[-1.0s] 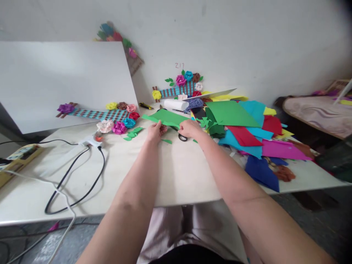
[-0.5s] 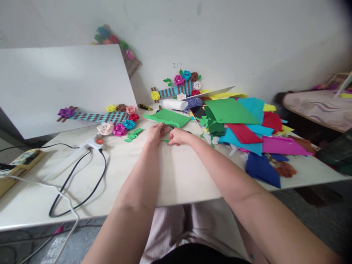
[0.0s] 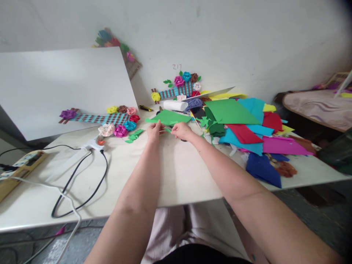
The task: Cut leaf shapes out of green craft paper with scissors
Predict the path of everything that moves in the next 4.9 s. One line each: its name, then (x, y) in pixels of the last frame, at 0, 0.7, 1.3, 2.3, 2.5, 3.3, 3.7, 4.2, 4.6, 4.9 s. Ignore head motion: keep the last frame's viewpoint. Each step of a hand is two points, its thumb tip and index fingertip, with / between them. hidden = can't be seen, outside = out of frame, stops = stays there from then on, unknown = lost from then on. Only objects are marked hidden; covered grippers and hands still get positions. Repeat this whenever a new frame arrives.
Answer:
left hand: (161, 119)/(161, 125) (171, 127)/(170, 128) (169, 127)/(170, 127) (170, 123)/(166, 129) (171, 124)/(166, 129) (167, 123)/(167, 124) (163, 119)/(164, 123) (168, 121)/(165, 127) (168, 120)/(165, 127) (170, 122)/(167, 127)
right hand: (171, 133)/(172, 135) (174, 129)/(174, 128) (172, 128)/(174, 127) (172, 127)/(173, 129) (170, 127)/(172, 132) (168, 130)/(172, 132) (166, 129)/(172, 132) (167, 126)/(173, 129) (167, 125)/(173, 128) (169, 124)/(174, 128)

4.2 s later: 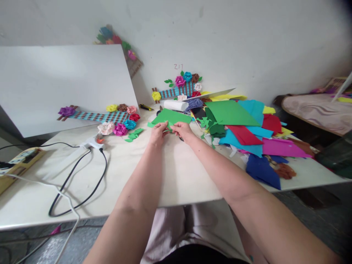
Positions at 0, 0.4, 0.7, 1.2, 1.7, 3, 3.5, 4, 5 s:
green craft paper sheet: (172, 117) (172, 117) (172, 117) (172, 117) (172, 117) (169, 118) (164, 119) (157, 110) (161, 111)
small green paper leaf: (169, 128) (170, 128) (171, 128) (172, 128) (143, 124) hidden hidden hidden hidden
left hand: (168, 121)/(165, 126) (169, 120)/(166, 126) (171, 122)/(168, 127) (172, 123)/(169, 126) (149, 123)/(144, 126) (161, 123)/(162, 125) (164, 123)/(164, 124) (158, 121)/(159, 120) (164, 119)/(165, 120)
right hand: (167, 126)/(173, 128) (167, 125)/(174, 128) (170, 124)/(174, 128) (170, 122)/(175, 127) (173, 124)/(174, 128) (171, 130)/(172, 126) (168, 130)/(168, 131) (178, 120)/(178, 128) (176, 119)/(179, 122)

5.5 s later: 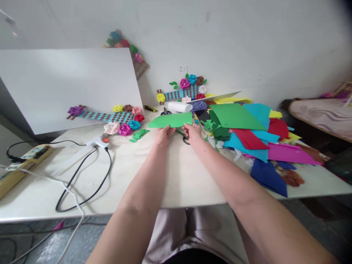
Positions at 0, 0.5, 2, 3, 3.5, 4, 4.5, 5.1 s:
green craft paper sheet: (171, 120) (163, 120) (161, 120) (166, 118) (167, 118) (167, 117) (166, 119) (166, 120)
black-handled scissors: (184, 136) (184, 136) (190, 132) (184, 131) stops
left hand: (171, 124)/(170, 124) (165, 124)/(164, 123) (161, 124)/(161, 119) (165, 124)/(164, 122) stops
right hand: (184, 124)/(187, 125) (186, 133)/(184, 132) (184, 137)/(191, 139) (177, 129)/(181, 134) (176, 129)/(179, 135) stops

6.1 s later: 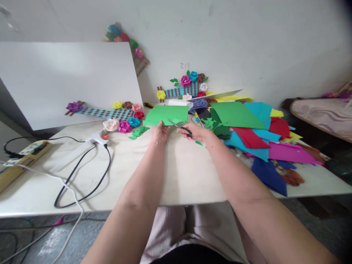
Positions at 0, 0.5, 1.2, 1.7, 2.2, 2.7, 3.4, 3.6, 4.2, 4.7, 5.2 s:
green craft paper sheet: (166, 115) (166, 115) (160, 118) (161, 118) (161, 116) (169, 116) (168, 116) (166, 120) (170, 117) (174, 114) (171, 118)
black-handled scissors: (181, 128) (181, 128) (173, 129) (174, 128) (175, 128) (181, 129) stops
left hand: (162, 121)/(163, 119) (161, 120)/(162, 119) (157, 120)/(155, 117) (158, 121)/(156, 118) (159, 120)/(159, 117) (164, 120)/(164, 118) stops
right hand: (176, 132)/(179, 134) (176, 132)/(180, 134) (171, 135)/(177, 129) (173, 133)/(178, 130) (173, 133)/(173, 128) (178, 132)/(180, 135) (177, 129)/(178, 130) (176, 133)/(177, 121) (179, 133)/(180, 135) stops

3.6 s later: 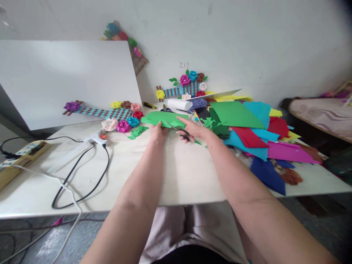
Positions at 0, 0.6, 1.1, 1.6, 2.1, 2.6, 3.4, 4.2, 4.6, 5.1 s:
green craft paper sheet: (165, 120) (169, 117) (173, 114) (170, 117) (169, 110) (169, 110) (169, 112) (173, 109) stops
right hand: (176, 133)/(176, 121) (178, 132)/(179, 135) stops

